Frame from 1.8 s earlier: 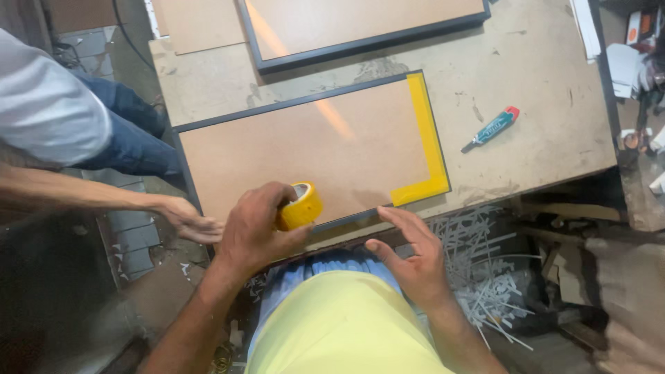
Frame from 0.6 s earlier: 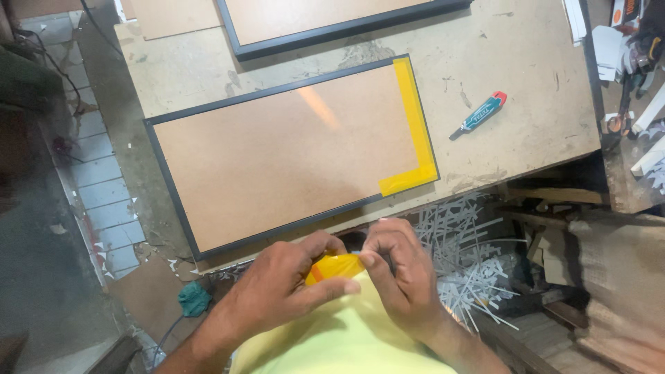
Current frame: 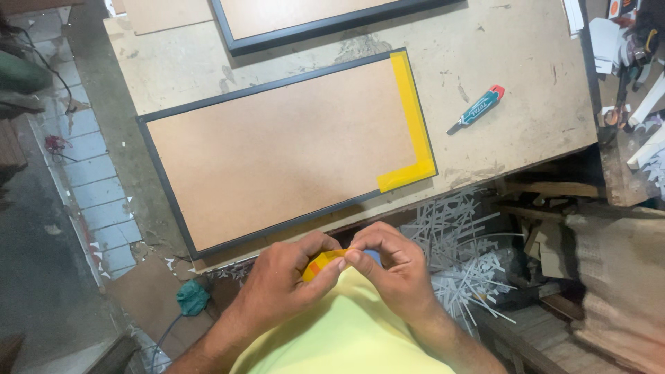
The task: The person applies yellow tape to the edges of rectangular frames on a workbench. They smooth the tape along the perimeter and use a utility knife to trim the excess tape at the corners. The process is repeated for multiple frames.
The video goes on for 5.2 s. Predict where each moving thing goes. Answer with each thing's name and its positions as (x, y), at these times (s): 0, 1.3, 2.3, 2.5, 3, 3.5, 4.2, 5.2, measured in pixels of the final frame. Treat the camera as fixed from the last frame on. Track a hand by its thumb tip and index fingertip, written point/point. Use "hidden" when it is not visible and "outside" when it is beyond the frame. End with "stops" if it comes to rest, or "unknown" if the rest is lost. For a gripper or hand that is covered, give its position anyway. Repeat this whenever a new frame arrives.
yellow tape roll: (323, 266) (221, 250) (226, 242) (226, 245) (185, 264) (163, 257) (171, 251) (177, 262)
left hand: (341, 268)/(333, 257) (224, 245)/(220, 240) (228, 239)/(225, 236) (223, 241)/(222, 239) (196, 270)/(199, 250) (176, 265)/(178, 249) (180, 262)/(185, 248) (198, 244)/(192, 254)
right hand: (351, 258)/(353, 256) (390, 194)/(395, 191) (341, 236)/(356, 200) (355, 222)/(376, 187) (351, 221)/(377, 184) (356, 219)/(378, 181) (361, 217)/(384, 178) (244, 268)/(246, 227)

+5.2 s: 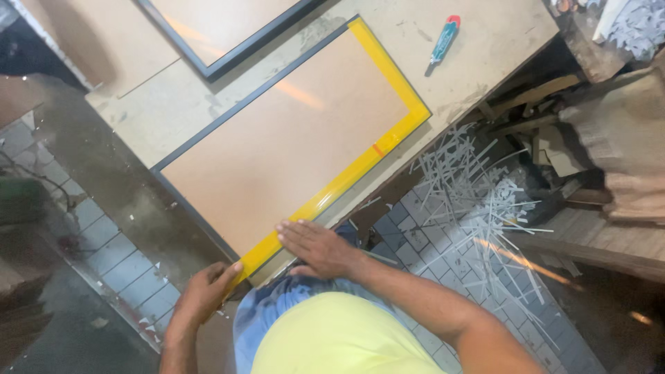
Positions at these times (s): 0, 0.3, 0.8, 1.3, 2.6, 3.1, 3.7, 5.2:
yellow tape roll: (223, 288) (232, 288) (226, 303) (220, 272) (230, 263) (227, 286) (240, 268) (270, 293)
teal and red utility knife: (444, 43) (444, 43) (463, 55) (379, 153) (216, 252) (210, 208) (188, 247) (188, 247)
left hand: (239, 265)/(234, 278) (242, 271)/(237, 282) (237, 275)/(231, 284) (228, 260)/(223, 262) (225, 257)/(225, 258) (228, 273)/(227, 268) (243, 264)/(226, 259) (245, 278)/(258, 277)
right hand: (291, 273)/(281, 233) (403, 167)/(417, 130) (449, 80)/(444, 66) (380, 148)/(378, 149) (239, 253)/(254, 229) (256, 206)/(249, 175) (215, 230)/(213, 225) (169, 178)/(129, 135)

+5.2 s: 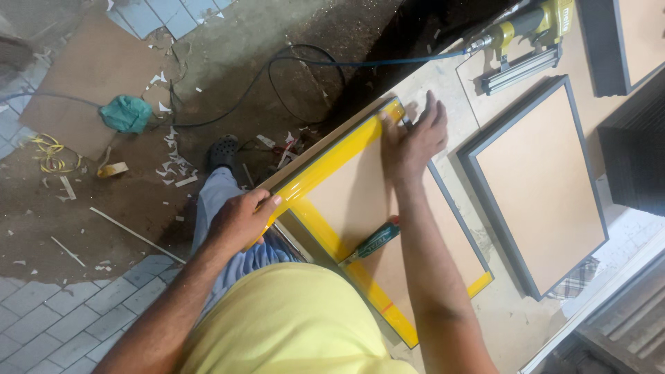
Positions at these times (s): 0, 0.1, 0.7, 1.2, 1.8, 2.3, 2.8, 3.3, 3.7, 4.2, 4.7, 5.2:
yellow tape roll: (260, 225) (262, 223) (266, 215) (267, 222) (271, 224) (271, 221) (278, 210) (356, 241) (381, 196) (381, 137) (379, 139) (395, 149)
teal and red utility knife: (374, 241) (374, 241) (355, 245) (307, 217) (301, 212) (319, 220) (384, 233) (375, 256) stops
left hand: (278, 199)/(272, 206) (280, 198)/(272, 207) (276, 193)/(273, 199) (281, 192)/(277, 198) (285, 191)/(280, 197) (289, 188)/(281, 196) (301, 195)/(298, 195) (366, 247)/(365, 242) (387, 210)/(388, 198) (389, 147)/(379, 133) (389, 145)/(378, 132) (406, 153)/(395, 145)
right hand: (379, 119)/(430, 94) (341, 142)/(404, 117) (371, 251)/(359, 226) (303, 222)/(311, 205) (300, 216)/(315, 211) (317, 226)/(329, 224) (375, 233)/(390, 234) (366, 245)/(367, 246) (449, 301)/(443, 304) (475, 284)/(473, 288) (474, 281)/(471, 287) (449, 261)/(468, 281)

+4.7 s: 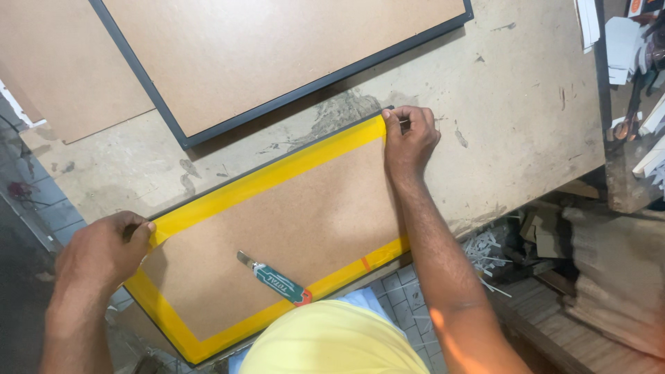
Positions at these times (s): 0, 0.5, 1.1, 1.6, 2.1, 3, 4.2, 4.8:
yellow tape roll: (139, 239) (147, 231) (62, 278) (81, 262) (86, 262) (87, 259) (83, 259) (67, 308)
teal and red utility knife: (276, 280) (276, 280) (276, 280) (276, 280) (276, 280) (247, 264) (119, 294) (281, 240)
left hand: (145, 231)/(138, 230) (150, 222)/(149, 219) (93, 273)/(97, 263) (96, 256)/(107, 250) (99, 246)/(111, 250) (96, 247)/(105, 243) (93, 246)/(105, 242) (67, 296)/(68, 289)
right hand: (388, 112)/(395, 118) (331, 160)/(381, 125) (344, 153)/(386, 124) (343, 156)/(387, 123) (345, 157)/(392, 123) (220, 280)/(249, 246) (126, 297)/(145, 292) (272, 238)/(290, 235)

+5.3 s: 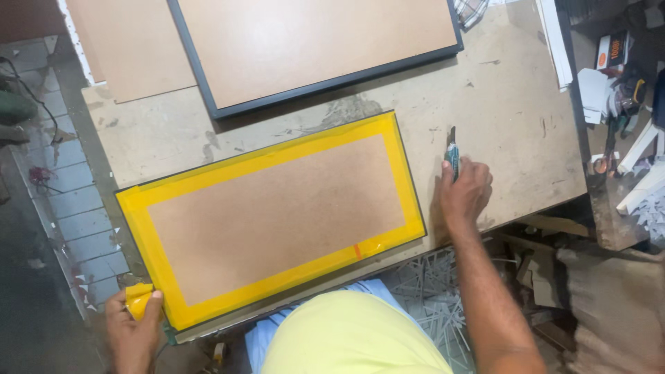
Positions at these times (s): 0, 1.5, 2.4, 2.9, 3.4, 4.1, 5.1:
yellow tape roll: (139, 301) (156, 162) (172, 307) (171, 306) (342, 302) (464, 244) (433, 249)
teal and red utility knife: (452, 161) (467, 172) stops
black rectangular frame with brown backing: (317, 39) (331, 80) (295, 215) (291, 209) (352, 212) stops
left hand: (158, 292)/(140, 290) (189, 158)/(151, 151) (204, 311)/(178, 291) (208, 303)/(172, 289) (353, 300)/(337, 283) (476, 242)/(443, 229) (428, 238)/(426, 240)
right hand: (443, 166)/(455, 165) (477, 112)/(462, 112) (426, 243)/(433, 223) (427, 226)/(433, 213) (446, 223)/(448, 205) (469, 197)/(472, 195) (395, 111)/(396, 106)

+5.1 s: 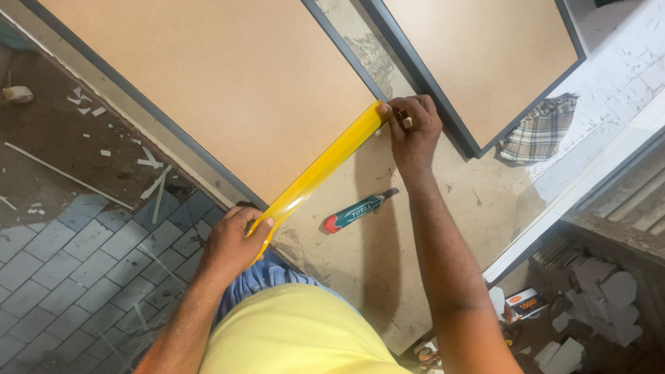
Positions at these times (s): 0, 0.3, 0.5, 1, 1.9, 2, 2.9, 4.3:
yellow tape roll: (259, 235) (261, 235) (264, 235) (266, 235) (267, 225) (271, 224) (277, 228) (179, 191)
teal and red utility knife: (357, 211) (357, 211) (357, 211) (357, 211) (357, 211) (357, 211) (294, 222) (292, 202)
left hand: (268, 221)/(265, 222) (271, 219)/(269, 221) (273, 219)/(270, 222) (276, 216)/(271, 223) (280, 211)/(272, 216) (279, 211)/(273, 218) (276, 208)/(274, 211) (191, 173)/(193, 169)
right hand: (382, 106)/(388, 105) (384, 104)/(390, 105) (386, 103)/(395, 100) (349, 145)/(371, 117) (280, 258)/(292, 203) (309, 224)/(336, 187) (291, 217)/(310, 221) (286, 207)/(300, 194)

